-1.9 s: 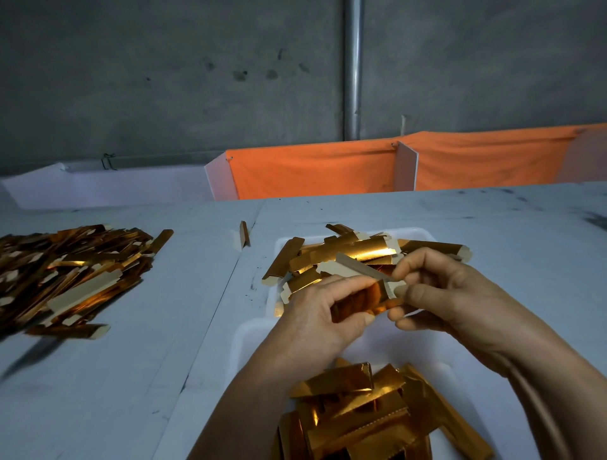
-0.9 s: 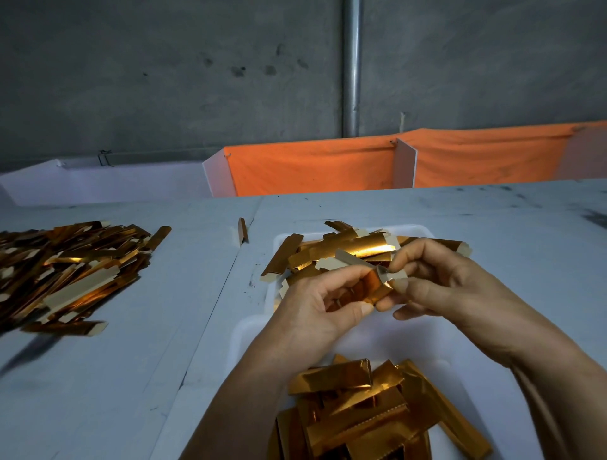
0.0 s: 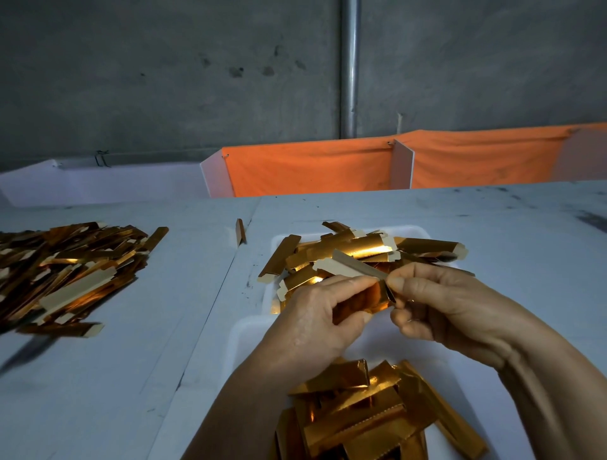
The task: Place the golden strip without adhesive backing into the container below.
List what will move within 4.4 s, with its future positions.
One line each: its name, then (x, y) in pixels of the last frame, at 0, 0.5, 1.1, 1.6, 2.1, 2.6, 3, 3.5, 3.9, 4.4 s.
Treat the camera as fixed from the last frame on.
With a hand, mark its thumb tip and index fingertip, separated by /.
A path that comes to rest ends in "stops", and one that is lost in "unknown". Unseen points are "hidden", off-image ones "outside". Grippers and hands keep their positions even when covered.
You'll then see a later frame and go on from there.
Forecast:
short golden foil strip: (363, 300) (363, 304) (362, 306) (368, 305) (375, 357) (359, 405) stops
golden foil strip with end tabs: hidden hidden hidden hidden (425, 270) (422, 273) (426, 252) (381, 256) (368, 280) (372, 316)
left hand: (371, 312)/(378, 269) (374, 317)/(383, 272) (368, 316)/(381, 292) (367, 316)/(378, 292) (378, 361)/(384, 335) (342, 298)/(349, 300) (338, 291)/(344, 293) (358, 283)/(350, 227) (380, 299)/(370, 252) (379, 313)/(395, 319)
right hand: (388, 286)/(383, 289) (382, 294)/(379, 291) (383, 292)/(376, 287) (386, 291)/(377, 290) (386, 321)/(382, 323) (410, 277)/(412, 295) (429, 259)/(431, 261) (405, 258)/(399, 244) (398, 268)/(373, 262) (392, 296)/(386, 305)

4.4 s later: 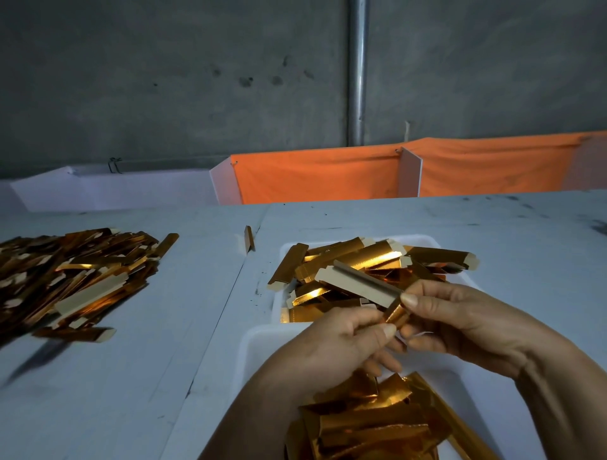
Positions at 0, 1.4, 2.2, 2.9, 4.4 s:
golden foil strip with end tabs: (384, 327) (380, 340) (386, 349) (390, 333) (382, 318)
golden strip with beige underside: (359, 284) (357, 288) (407, 257) (380, 280) (356, 289)
left hand: (391, 324)/(406, 330) (393, 358)/(383, 315) (398, 370)/(390, 322) (407, 354)/(392, 301) (393, 323)/(398, 284)
right hand: (404, 308)/(398, 316) (403, 302)/(391, 297) (415, 287)/(413, 292) (413, 279)/(414, 301) (398, 314)/(393, 314)

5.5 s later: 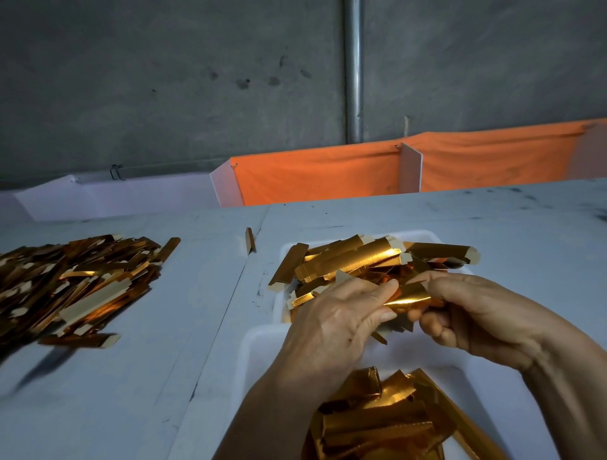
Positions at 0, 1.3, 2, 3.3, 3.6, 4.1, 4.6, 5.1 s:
golden foil strip with end tabs: (394, 300) (374, 305) (368, 305) (372, 306) (375, 309) (381, 300) (385, 289) (373, 272)
left hand: (390, 308)/(396, 273) (392, 313)/(392, 289) (386, 313)/(383, 289) (380, 315)/(387, 301) (380, 316)/(391, 301) (377, 306)/(394, 283) (377, 301)/(388, 277) (379, 283)/(360, 260)
right hand: (416, 292)/(407, 299) (408, 282)/(397, 283) (396, 291)/(392, 296) (394, 302)/(389, 294) (396, 306)/(386, 296) (401, 284)/(388, 282) (397, 267)/(366, 298) (381, 308)/(392, 294)

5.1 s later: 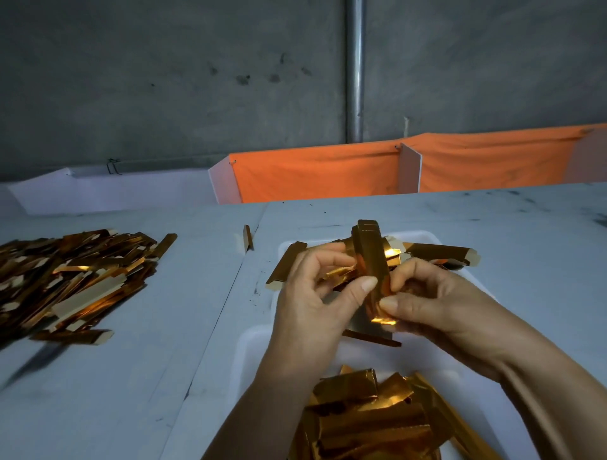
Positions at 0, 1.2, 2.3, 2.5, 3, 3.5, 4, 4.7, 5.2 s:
golden foil strip with end tabs: (374, 272) (379, 307) (375, 303) (370, 305) (369, 293) (369, 302) (368, 301) (373, 306) (371, 313)
left hand: (380, 283)/(361, 260) (403, 321)/(386, 271) (372, 286)/(388, 275) (370, 287)/(383, 283) (380, 303)/(374, 266) (385, 314)/(384, 280) (385, 313)/(378, 279) (385, 318)/(385, 283) (387, 326)/(391, 285)
right hand: (382, 309)/(393, 295) (399, 283)/(397, 283) (386, 293)/(374, 290) (383, 296)/(371, 292) (391, 289)/(379, 265) (399, 284)/(389, 280) (401, 283)/(391, 285) (407, 273)/(388, 283) (395, 307)/(391, 299)

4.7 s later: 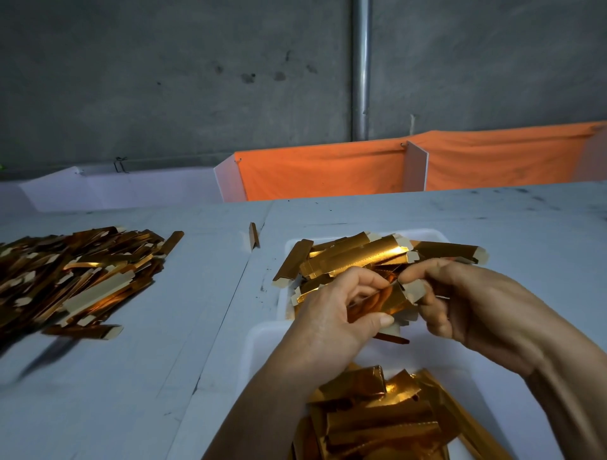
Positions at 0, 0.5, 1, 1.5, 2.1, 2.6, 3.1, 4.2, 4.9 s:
golden foil strip with end tabs: (381, 303) (379, 310) (380, 310) (379, 310) (388, 308) (381, 307) (384, 315) (384, 304) (383, 306)
left hand: (394, 315)/(393, 280) (395, 323)/(399, 282) (395, 325)/(395, 286) (392, 323)/(402, 296) (398, 320)/(405, 294) (398, 322)/(406, 293) (395, 327)/(406, 296) (400, 320)/(403, 288) (396, 317)/(400, 287)
right hand: (416, 271)/(397, 280) (404, 304)/(399, 296) (403, 300)/(398, 297) (401, 296)/(396, 287) (408, 280)/(396, 284) (408, 298)/(402, 291) (409, 315)/(396, 301) (418, 292)/(397, 281) (411, 295)/(395, 286)

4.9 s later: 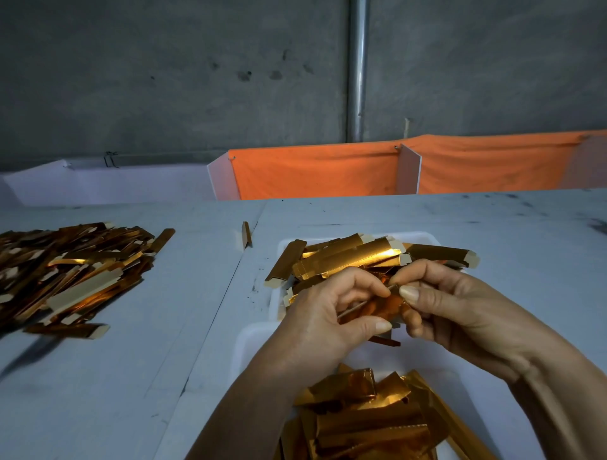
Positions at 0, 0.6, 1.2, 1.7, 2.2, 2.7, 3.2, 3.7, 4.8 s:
golden foil strip with end tabs: (376, 308) (439, 416) stops
golden strip with beige underside: (381, 339) (357, 316) (365, 272) (349, 287) (365, 294) (371, 296) (367, 297) (355, 288) (363, 327)
left hand: (389, 320)/(393, 290) (318, 254)/(328, 274) (342, 272)/(356, 272) (357, 304)/(370, 287) (366, 312)/(381, 297) (349, 300)/(370, 290) (360, 308)/(367, 292) (362, 318)/(370, 296) (369, 302)/(377, 305)
right hand: (404, 298)/(388, 289) (393, 285)/(394, 279) (384, 287)/(389, 288) (355, 307)/(368, 315) (367, 303)/(362, 298) (368, 303)/(371, 309) (366, 302)/(372, 284) (356, 303)/(359, 288) (367, 307)/(362, 305)

